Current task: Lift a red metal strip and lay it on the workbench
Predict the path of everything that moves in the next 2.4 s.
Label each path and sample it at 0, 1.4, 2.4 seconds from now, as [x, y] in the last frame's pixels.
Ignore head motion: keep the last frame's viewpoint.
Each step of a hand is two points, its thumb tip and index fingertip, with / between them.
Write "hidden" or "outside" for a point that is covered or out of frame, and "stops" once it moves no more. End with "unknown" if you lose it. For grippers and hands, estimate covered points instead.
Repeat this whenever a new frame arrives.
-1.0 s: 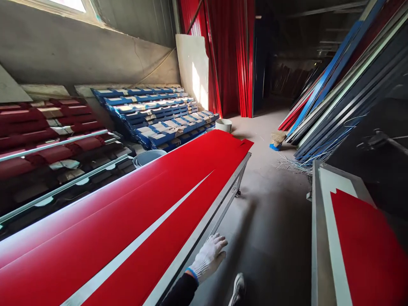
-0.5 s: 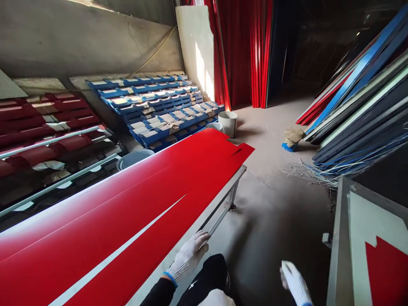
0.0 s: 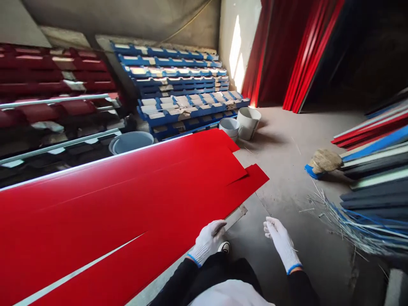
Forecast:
long red metal strip: [118, 218] [174, 169] [179, 160]
left hand: [223, 231]/[226, 227] [214, 151]/[212, 152] [216, 149]/[213, 152]
right hand: [268, 224]/[267, 222] [240, 189]/[237, 163] [232, 155]/[230, 160]

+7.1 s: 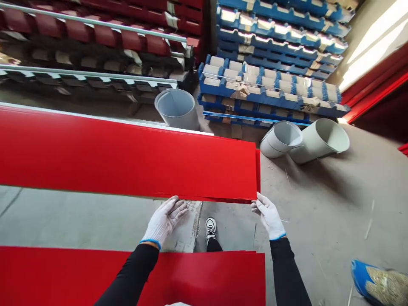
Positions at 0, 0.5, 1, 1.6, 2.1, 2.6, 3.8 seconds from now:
long red metal strip: hidden [134, 160] [87, 181] outside [92, 172] [95, 156] [79, 168]

